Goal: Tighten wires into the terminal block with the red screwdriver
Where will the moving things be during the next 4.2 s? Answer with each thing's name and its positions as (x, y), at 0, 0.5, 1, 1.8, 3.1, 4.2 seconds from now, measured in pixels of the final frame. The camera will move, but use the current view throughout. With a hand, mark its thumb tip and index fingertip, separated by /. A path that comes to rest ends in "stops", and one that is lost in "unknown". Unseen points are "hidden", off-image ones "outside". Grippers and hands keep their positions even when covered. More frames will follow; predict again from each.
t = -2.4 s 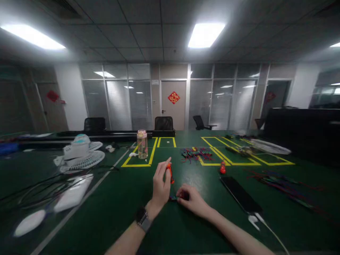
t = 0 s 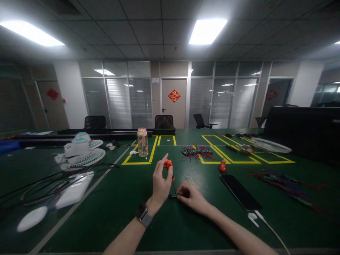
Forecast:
left hand: (170, 166)/(168, 155) (166, 166)/(170, 155) (170, 167)/(172, 156) (172, 167)/(172, 158) (171, 168)/(173, 158) (169, 167)/(175, 160)

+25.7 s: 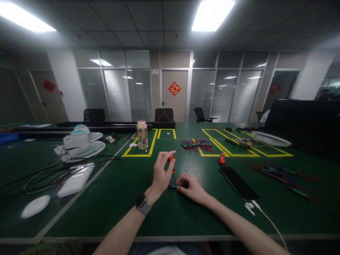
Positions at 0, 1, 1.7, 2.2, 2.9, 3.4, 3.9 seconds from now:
left hand: (173, 159)/(176, 152) (175, 166)/(178, 158) (175, 167)/(180, 158) (172, 161)/(175, 153) (171, 159)/(175, 150) (169, 158)/(173, 150) (172, 161)/(175, 150)

